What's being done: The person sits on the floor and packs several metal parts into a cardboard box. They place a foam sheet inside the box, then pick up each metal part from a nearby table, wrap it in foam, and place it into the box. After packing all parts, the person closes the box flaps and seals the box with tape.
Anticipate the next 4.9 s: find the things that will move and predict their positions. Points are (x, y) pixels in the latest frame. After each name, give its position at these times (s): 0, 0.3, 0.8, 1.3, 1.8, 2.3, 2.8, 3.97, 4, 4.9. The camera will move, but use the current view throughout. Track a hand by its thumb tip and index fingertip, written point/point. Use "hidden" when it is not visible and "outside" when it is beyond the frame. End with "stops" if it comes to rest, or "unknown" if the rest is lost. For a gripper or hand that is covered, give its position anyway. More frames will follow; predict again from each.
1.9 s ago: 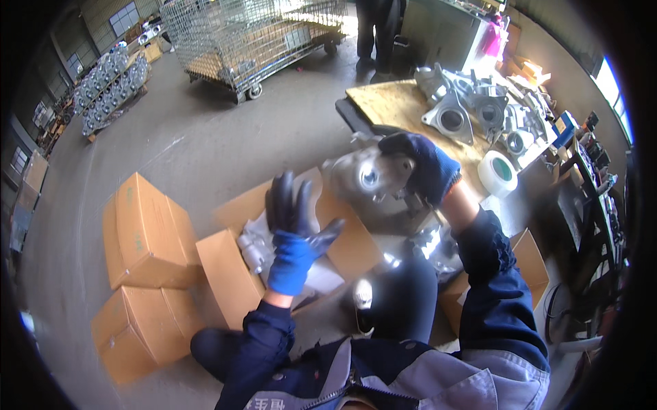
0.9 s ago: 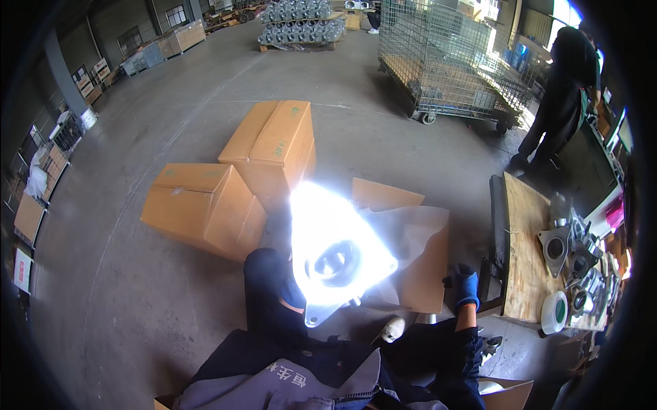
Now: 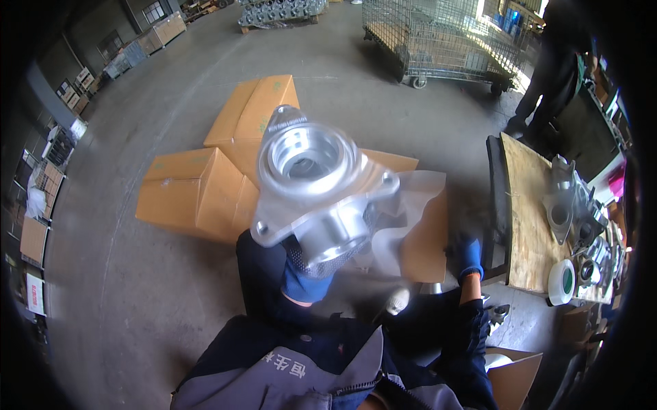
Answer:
silver flanged metal housing: (316, 190) (319, 168) (314, 167) (319, 172) (330, 179) (354, 193) (365, 198) (353, 201) (350, 203) (346, 246)
left hand: (281, 195)/(331, 164) (271, 182)/(329, 149) (265, 172)/(329, 141) (279, 176)/(325, 148) (278, 177)/(329, 157) (322, 177)/(356, 173) (349, 188)/(364, 178) (345, 185)/(356, 191) (347, 193)/(353, 196) (347, 251)/(335, 246)
right hand: (454, 235)/(451, 237) (455, 234)/(452, 237) (456, 233)/(452, 237) (456, 233)/(450, 240) (455, 233)/(449, 240) (453, 234)/(449, 238) (391, 246)/(381, 225) (434, 244)/(426, 244) stops

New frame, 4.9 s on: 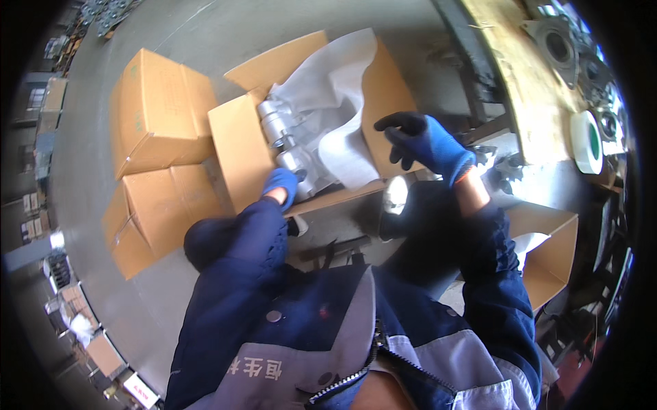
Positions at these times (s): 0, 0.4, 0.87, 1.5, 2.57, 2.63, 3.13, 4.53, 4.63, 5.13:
silver flanged metal housing: (555, 47) (555, 47) (540, 41) (350, 188) (130, 203) (143, 183) (146, 179) (193, 235) (197, 238) (245, 127)
left hand: (304, 176)/(290, 176) (310, 183)/(289, 148) (306, 156)/(291, 140) (335, 210)/(333, 176) (128, 229)/(137, 179) (146, 224)/(157, 181) (153, 251)/(167, 202) (138, 266)/(138, 212) (150, 263)/(149, 209) (242, 141)/(242, 102)
right hand: (386, 133)/(378, 131) (450, 80)/(442, 68) (554, 39)/(554, 42) (328, 159)/(255, 148) (420, 103)/(416, 110) (414, 104)/(410, 110) (248, 287)/(218, 286) (413, 138)/(406, 140) (399, 145)/(390, 136) (333, 168)/(319, 152)

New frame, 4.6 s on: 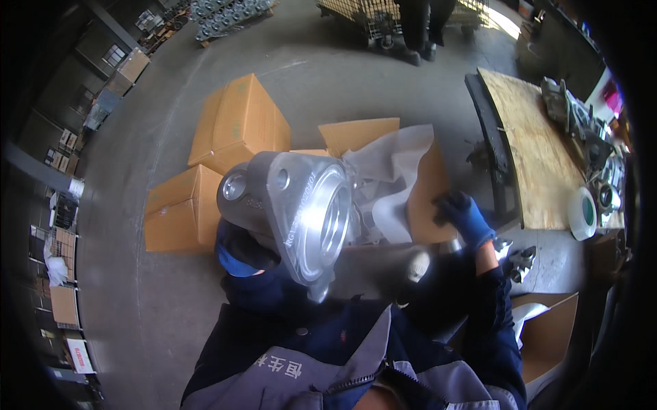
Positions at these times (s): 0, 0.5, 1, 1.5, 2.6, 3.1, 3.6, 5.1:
silver flanged metal housing: (291, 213) (352, 154) (374, 156) (373, 154) (397, 176) (393, 177) stops
white foam sheet: (390, 179) (390, 179) (407, 171) (405, 157) (405, 157) (405, 157) (399, 172) (389, 206)
left hand: (251, 209)/(265, 177) (338, 170)/(339, 147) (335, 194)/(344, 164) (321, 186)/(344, 157) (399, 176)/(383, 165) (398, 195)/(382, 175) (400, 193)/(385, 171) (359, 177)/(348, 152)
right hand: (437, 209)/(432, 203) (380, 226)/(372, 211) (429, 214)/(426, 213) (394, 196)/(382, 184) (407, 243)/(406, 236) (405, 202)/(389, 185) (410, 219)/(404, 208) (553, 137)/(557, 138)

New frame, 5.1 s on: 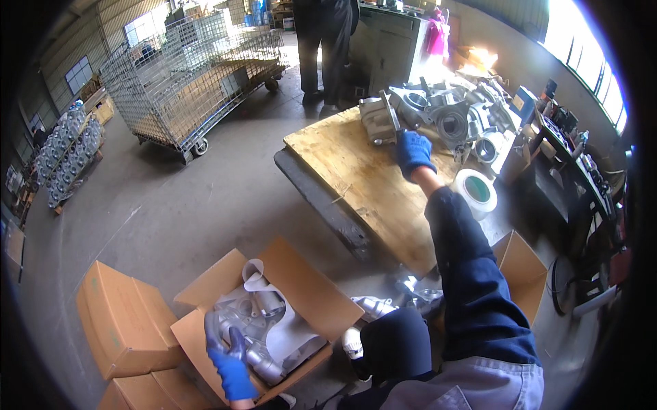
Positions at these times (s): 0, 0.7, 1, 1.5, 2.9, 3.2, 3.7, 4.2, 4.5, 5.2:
silver flanged metal housing: (382, 119) (293, 337) (206, 387) outside outside outside (198, 397) (242, 343) (254, 345) (297, 331)
white foam sheet: (282, 323) (282, 323) (282, 323) (282, 323) (282, 323) (269, 367) (276, 304) (287, 325) (296, 328) (291, 293)
left hand: (236, 329)/(210, 313) (270, 348)/(276, 316) outside/(214, 385) outside/(165, 404) outside outside (214, 400)/(188, 381) (232, 339)/(237, 332) (261, 339)/(252, 340) (310, 335)/(290, 334)
right hand: (396, 145)/(400, 142) (350, 332)/(354, 321) (319, 296)/(331, 302) (309, 307)/(322, 312) (294, 323)/(305, 317) (287, 352)/(252, 327) (294, 338)/(283, 331) (308, 306)/(296, 298) (298, 322)/(294, 323) (324, 303)/(316, 305)

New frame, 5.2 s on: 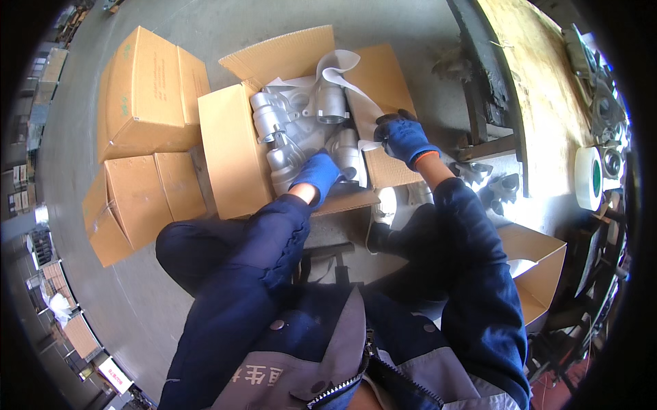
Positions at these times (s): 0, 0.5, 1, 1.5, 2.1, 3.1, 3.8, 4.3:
silver flanged metal housing: (327, 101) (327, 101) (333, 102) (333, 98) (345, 95) (340, 89) (329, 87) (329, 87)
white foam sheet: (361, 113) (359, 109) (349, 75) (349, 75) (349, 75) (349, 75) (351, 83) (365, 106)
left hand: (352, 169)/(330, 156) (340, 169)/(339, 175) (313, 134)/(311, 133) (325, 131)/(327, 131) (337, 126)/(337, 121) (347, 118)/(348, 111) (251, 93)/(248, 85) (294, 127)/(277, 98)
right hand: (389, 145)/(379, 141) (386, 121)/(376, 119) (349, 123)/(346, 96) (344, 108)/(343, 77) (360, 100)/(361, 103) (338, 109)/(347, 97) (336, 108)/(347, 107) (361, 173)/(349, 142)

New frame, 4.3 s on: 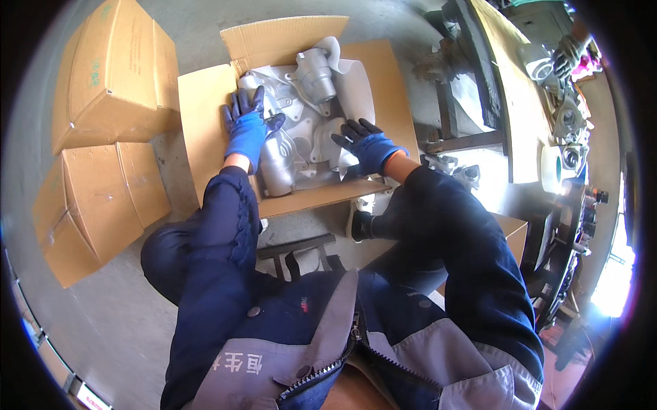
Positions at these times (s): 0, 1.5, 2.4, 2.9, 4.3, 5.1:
white foam sheet: (354, 97) (354, 98) (334, 92) (329, 91) hidden hidden
cardboard box with flaps: (300, 125) (300, 125) (299, 122) (294, 117) (273, 123) (276, 126)
left hand: (279, 115)/(261, 83) (305, 140)/(296, 133) (284, 42)/(278, 24) (288, 109)/(280, 87) (206, 115)/(216, 108) (240, 92)/(222, 86)
right hand: (347, 163)/(335, 132) (373, 124)/(374, 122) (315, 158)/(321, 124) (325, 158)/(329, 145) (315, 112)/(322, 103) (302, 102)/(339, 91)

